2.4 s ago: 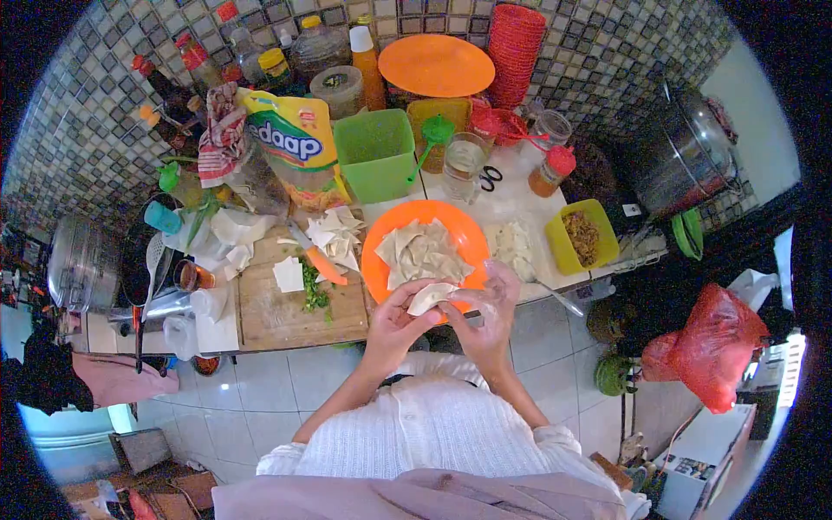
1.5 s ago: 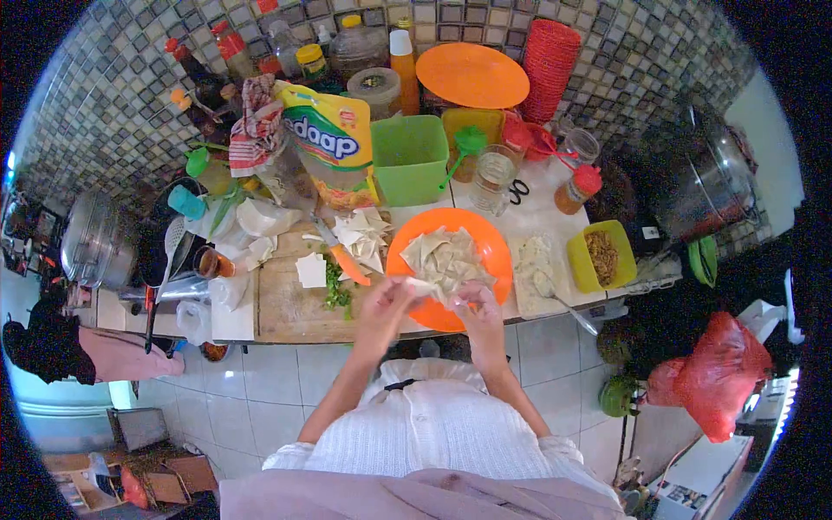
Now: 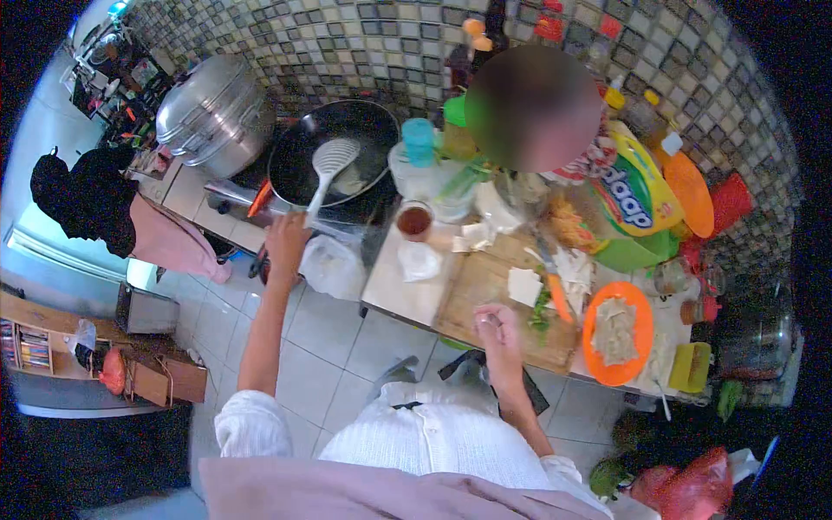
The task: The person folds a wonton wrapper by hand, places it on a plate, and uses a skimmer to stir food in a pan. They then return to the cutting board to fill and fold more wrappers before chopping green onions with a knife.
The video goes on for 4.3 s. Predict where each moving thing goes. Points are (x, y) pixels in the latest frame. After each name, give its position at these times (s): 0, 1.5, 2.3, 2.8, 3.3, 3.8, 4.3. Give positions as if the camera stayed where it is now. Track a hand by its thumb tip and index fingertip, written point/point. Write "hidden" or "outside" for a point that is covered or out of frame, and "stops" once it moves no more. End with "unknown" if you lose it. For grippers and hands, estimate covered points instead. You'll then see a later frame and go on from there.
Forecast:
white plastic skimmer: (328, 170) (289, 134) (297, 131) (278, 139) (277, 147) (279, 142) (264, 151)
left hand: (306, 231)/(301, 213) (228, 264)/(232, 259) (230, 264)/(232, 262) (232, 263)/(235, 262) (234, 264)/(237, 260) (236, 268)/(238, 264) (239, 269)/(241, 265)
right hand: (482, 318)/(478, 312) (335, 95)/(333, 100) (347, 88)/(343, 91) (345, 121)/(339, 123) (350, 141)/(348, 141) (352, 145)/(346, 143) (330, 169)/(339, 156)

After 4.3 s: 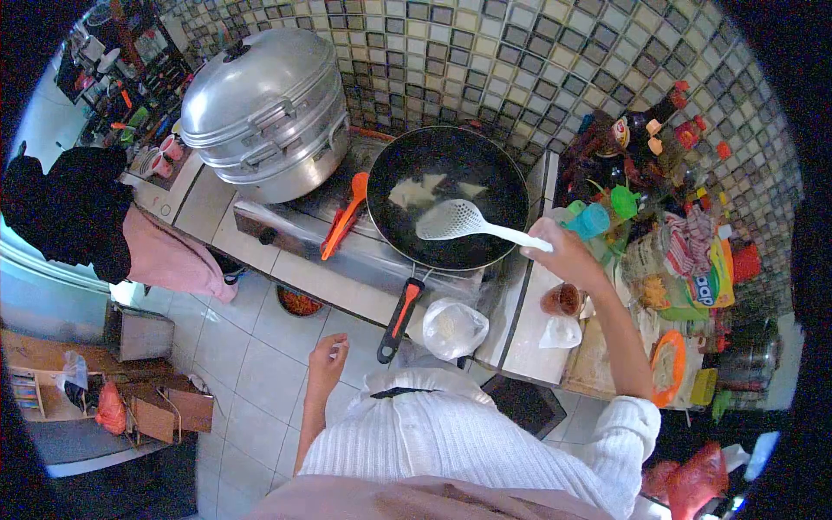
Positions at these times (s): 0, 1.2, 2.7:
white plastic skimmer: (474, 224) (454, 189) (500, 229)
left hand: (346, 344)/(344, 335) (344, 349)/(341, 341) outside
right hand: (528, 251)/(530, 233) (494, 217)/(501, 207) (526, 273)/(531, 253)

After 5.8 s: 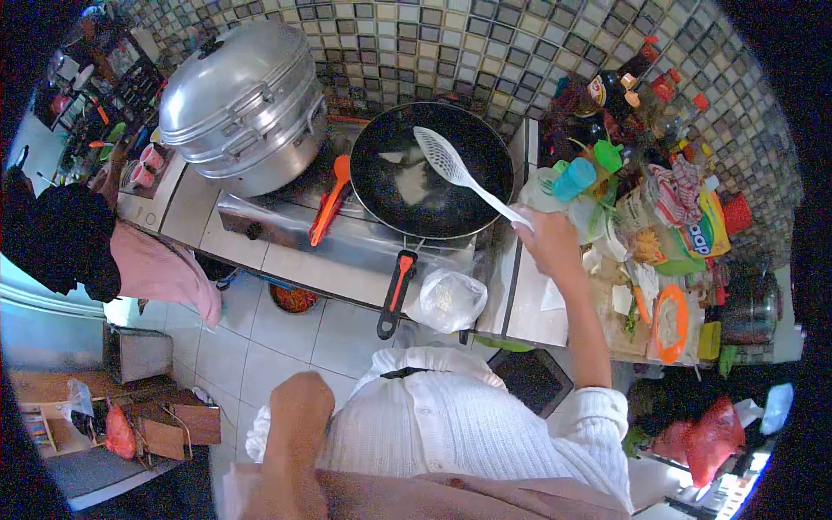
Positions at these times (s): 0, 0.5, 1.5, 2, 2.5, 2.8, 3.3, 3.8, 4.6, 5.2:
white plastic skimmer: hidden (450, 188) (436, 188) (462, 169) (487, 168) (453, 191) (453, 200) (442, 196) (452, 178) (440, 185)

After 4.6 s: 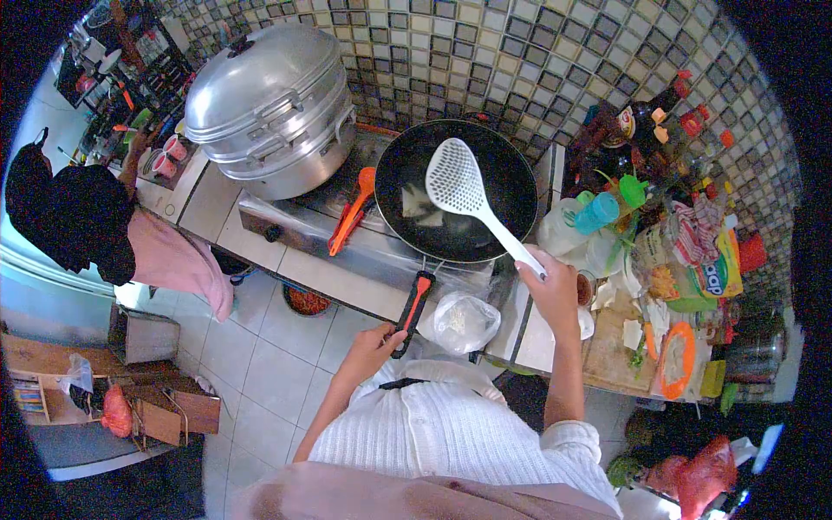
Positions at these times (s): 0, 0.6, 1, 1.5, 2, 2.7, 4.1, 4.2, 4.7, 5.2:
white plastic skimmer: (477, 204) (463, 209) (456, 208) (476, 179) (460, 218) (471, 227) (483, 218) stops
square wonton wrapper: hidden hidden hidden hidden hidden hidden hidden hidden (642, 337) (653, 352)
left hand: (403, 335)/(395, 339) (405, 335)/(397, 337) (404, 335)/(397, 336) (403, 335)/(397, 336) (397, 337)/(393, 342) (392, 366)/(389, 388) (640, 352)/(639, 332) (637, 347)/(638, 326) (640, 343)/(638, 333) (652, 359)/(651, 348)
right hand: (519, 266)/(525, 251) (501, 263)/(504, 246) (493, 261)/(498, 245) (519, 242)/(514, 225) (494, 275)/(493, 263) (496, 305)/(499, 277) (679, 413)/(678, 411) (686, 415)/(685, 413) (699, 404)/(695, 403) (712, 399)/(711, 396)

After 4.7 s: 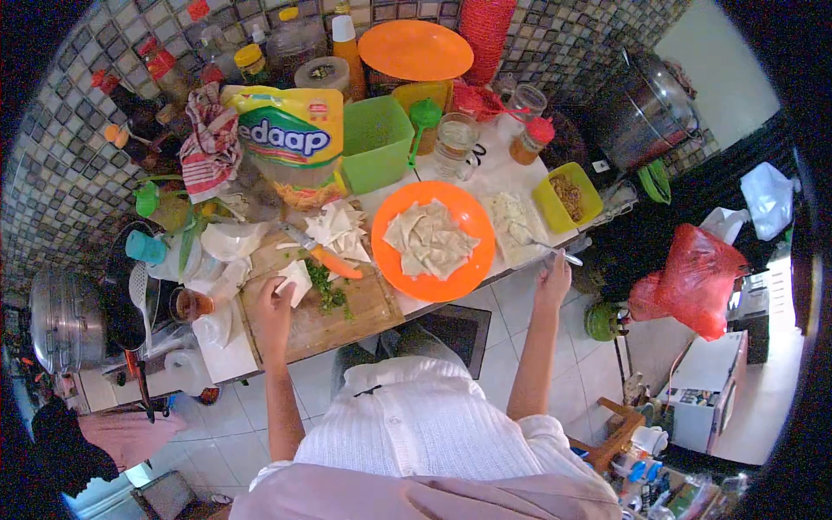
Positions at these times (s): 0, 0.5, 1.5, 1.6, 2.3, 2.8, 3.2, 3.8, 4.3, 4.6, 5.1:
square wonton wrapper: (295, 279) (302, 293) (378, 289) (391, 281) (382, 291) (382, 294) (384, 296) (385, 294) (389, 297) (383, 308) (377, 309)
metal spoon: (546, 247) (542, 237) (539, 230) (513, 237) (421, 323) (427, 318) (421, 324) (425, 314) (511, 256) (546, 248) (532, 243)
left hand: (294, 289)/(283, 282) (299, 304)/(294, 291) (367, 304)/(371, 287) (380, 297)/(384, 279) (372, 308)/(376, 282) (375, 313)/(377, 287) (374, 314)/(377, 291) (377, 312)/(379, 288) (377, 309)/(384, 288) (359, 303)/(373, 295) (357, 307)/(369, 297)
right hand: (561, 251)/(557, 251) (561, 239)/(559, 235) (571, 239)/(565, 234) (562, 245)/(554, 238) (468, 323)/(451, 326) (464, 329)/(451, 330) (465, 328)/(452, 330) (460, 327)/(451, 320) (561, 262)/(559, 253) (570, 259)/(573, 253) (548, 249)/(546, 244)

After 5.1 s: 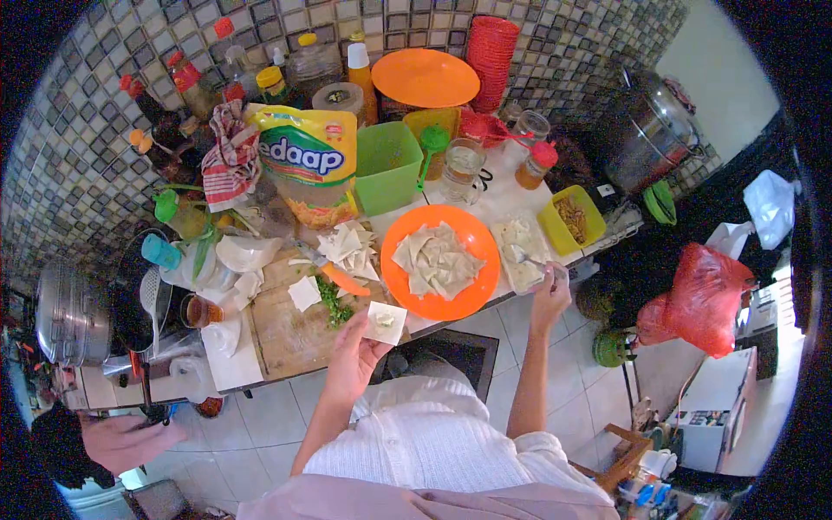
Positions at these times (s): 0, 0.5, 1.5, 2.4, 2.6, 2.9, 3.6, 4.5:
square wonton wrapper: (383, 322) (387, 314) (403, 307) (395, 322) (392, 324) (375, 330) (376, 325) (344, 288)
metal spoon: (536, 263) (540, 259) (511, 275) (549, 284) stops
left hand: (364, 319)/(376, 310) (376, 326)/(380, 298) (397, 325)/(402, 297) (376, 320)/(392, 303) (375, 329)/(390, 308) (382, 337)/(388, 312) (370, 334)/(373, 312) (331, 323)/(329, 300)
right hand: (551, 269)/(549, 265) (567, 273)/(566, 271) (553, 283)/(551, 277) (417, 338)/(418, 328) (405, 334)/(406, 323) (394, 328)/(398, 313) (390, 323)/(400, 317) (357, 286)/(359, 281)

